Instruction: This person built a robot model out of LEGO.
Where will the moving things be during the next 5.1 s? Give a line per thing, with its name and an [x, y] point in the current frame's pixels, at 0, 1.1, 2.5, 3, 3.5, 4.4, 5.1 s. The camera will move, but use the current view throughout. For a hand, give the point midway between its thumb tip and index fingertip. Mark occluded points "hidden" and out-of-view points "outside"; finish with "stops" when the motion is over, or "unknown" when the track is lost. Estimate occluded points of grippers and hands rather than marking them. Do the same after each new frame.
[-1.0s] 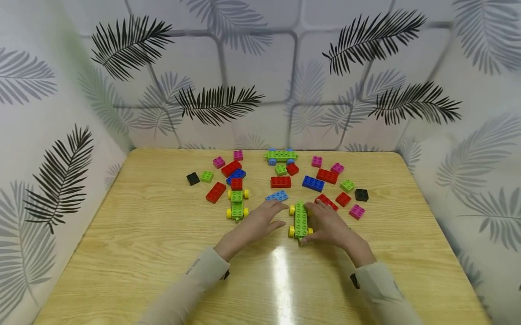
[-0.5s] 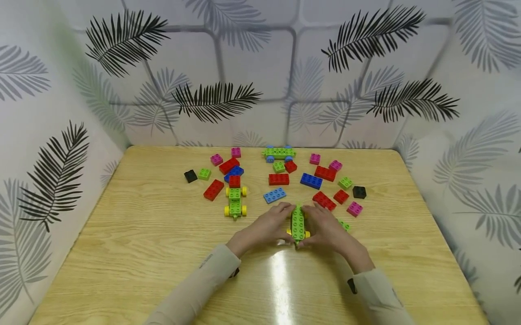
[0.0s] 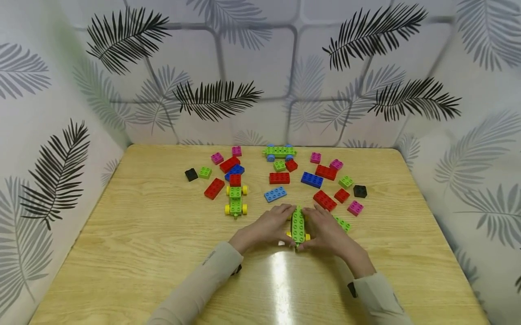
small pink square brick: [355, 208] [355, 208] [348, 202] [309, 216] [301, 218] stops
right hand: [298, 223] [329, 216] [340, 201] [306, 214] [298, 215] stops

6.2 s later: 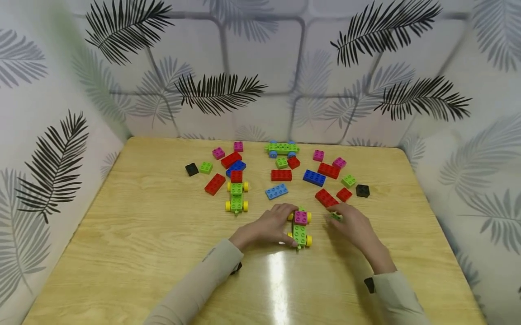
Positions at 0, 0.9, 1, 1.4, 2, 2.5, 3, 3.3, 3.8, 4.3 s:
flat green rectangular plate: [336, 217] [331, 224] [331, 224] [328, 222] [308, 218] [304, 218] stops
right hand: [323, 211] [325, 222] [324, 221] [321, 217] [302, 214] [299, 215] [299, 216] [299, 216] [296, 215] [295, 214]

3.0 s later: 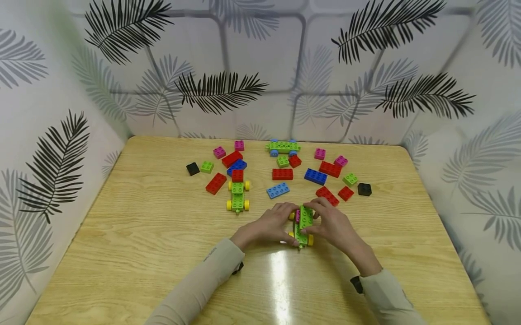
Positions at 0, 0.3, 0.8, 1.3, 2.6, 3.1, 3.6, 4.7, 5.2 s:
right hand: [300, 215] [300, 215] [298, 214] [296, 213] [296, 214] [297, 213] [297, 213] [301, 204] [342, 183]

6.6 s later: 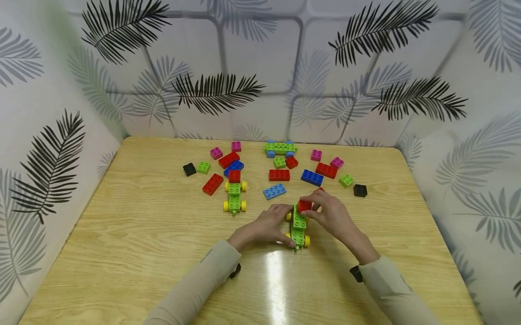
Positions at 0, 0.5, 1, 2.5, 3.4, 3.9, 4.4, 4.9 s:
green car base with yellow wheels: [298, 232] [298, 232] [298, 232] [298, 233] [298, 232] [299, 230] [302, 222] [303, 209]
flat green rectangular plate: [300, 218] [299, 218] [299, 218] [300, 220] [300, 218] [301, 217] [304, 209] [304, 196]
small red square brick: [304, 206] [302, 207] [300, 207] [301, 209] [301, 208] [302, 207] [305, 199] [306, 186]
right hand: [299, 203] [297, 204] [296, 204] [295, 207] [295, 211] [297, 210] [299, 202] [300, 190]

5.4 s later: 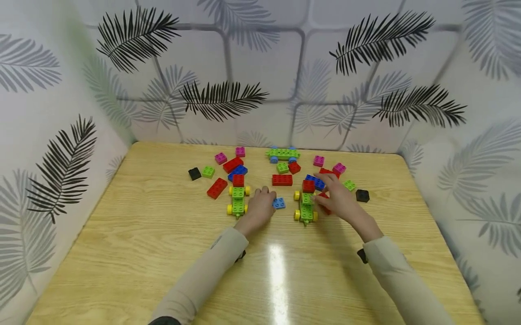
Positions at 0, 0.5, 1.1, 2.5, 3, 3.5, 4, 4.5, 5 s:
flat light blue plate: [277, 204] [277, 217] [277, 223] [274, 227] stops
red rectangular brick: [325, 202] [326, 201] [329, 201] [289, 228] [287, 227] stops
left hand: [276, 200] [277, 212] [277, 218] [278, 224] stops
right hand: [310, 184] [321, 197] [324, 198] [285, 224] stops

